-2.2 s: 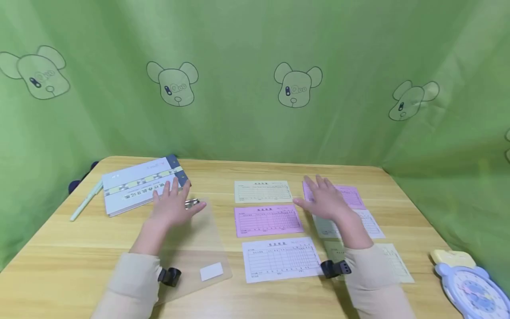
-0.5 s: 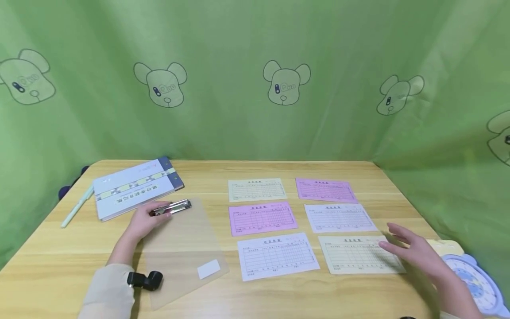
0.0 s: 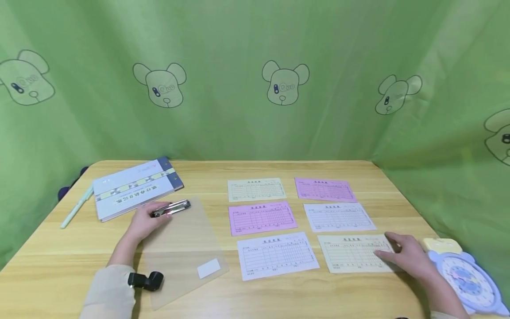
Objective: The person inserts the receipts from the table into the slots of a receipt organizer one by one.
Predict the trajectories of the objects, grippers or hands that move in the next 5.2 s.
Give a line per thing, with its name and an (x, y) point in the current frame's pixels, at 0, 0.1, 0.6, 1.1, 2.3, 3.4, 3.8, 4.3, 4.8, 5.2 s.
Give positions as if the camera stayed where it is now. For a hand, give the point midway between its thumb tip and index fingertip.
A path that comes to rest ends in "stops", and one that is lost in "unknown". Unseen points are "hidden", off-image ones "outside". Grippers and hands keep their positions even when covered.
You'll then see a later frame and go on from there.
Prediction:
pale yellow receipt: (359, 253) (359, 253) (358, 252) (360, 252) (358, 228) (263, 201) (228, 206) (197, 228) (182, 235) (177, 233)
right hand: (391, 241) (391, 241) (390, 241) (392, 244) (397, 220) (303, 188) (268, 193) (238, 212) (224, 220) (219, 222)

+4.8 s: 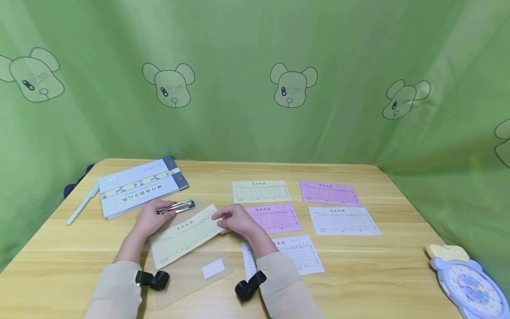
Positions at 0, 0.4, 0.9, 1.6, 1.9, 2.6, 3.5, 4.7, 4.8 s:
pale yellow receipt: (188, 236) (183, 233) (184, 231) (183, 228) (183, 227) (183, 227) (183, 227) (179, 224) (179, 224)
right hand: (228, 221) (224, 223) (224, 222) (222, 219) (221, 219) stops

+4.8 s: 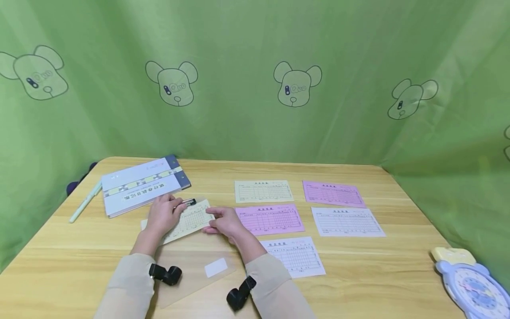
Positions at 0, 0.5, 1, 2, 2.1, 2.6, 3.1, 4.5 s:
right hand: (221, 216) (219, 214) (219, 213) (240, 207) (246, 206) (293, 217) (318, 230) (319, 247)

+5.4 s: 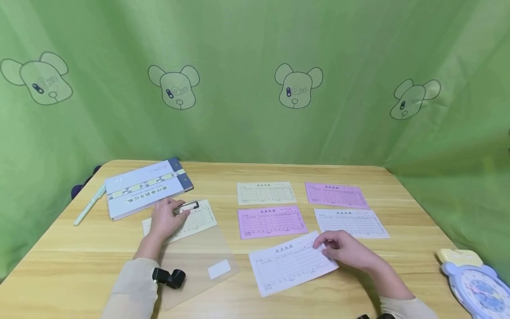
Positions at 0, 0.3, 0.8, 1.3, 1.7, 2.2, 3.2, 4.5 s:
white receipt: (292, 263) (294, 257) (258, 231) (227, 229) (210, 230) (193, 233) (185, 228) (185, 227)
right hand: (330, 249) (331, 238) (299, 217) (267, 215) (251, 216) (233, 218) (225, 223) (224, 223)

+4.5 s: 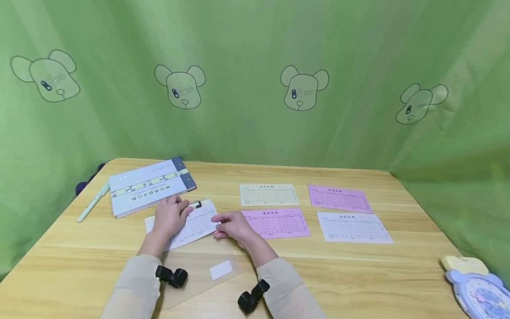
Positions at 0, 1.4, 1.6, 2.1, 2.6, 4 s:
right hand: (227, 223) (224, 217) (224, 217) (224, 217) (242, 209) (309, 213)

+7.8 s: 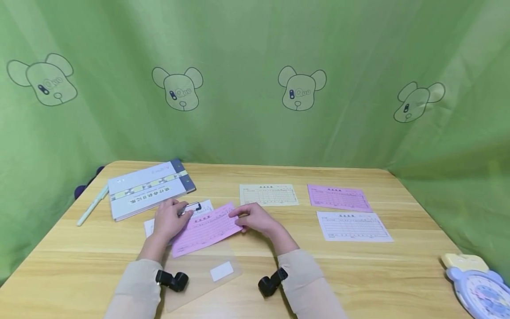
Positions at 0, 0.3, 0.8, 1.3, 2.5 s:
pink receipt: (206, 229) (198, 229) (190, 230) (190, 228) (187, 227)
right hand: (245, 219) (238, 220) (229, 222) (228, 221) (226, 218)

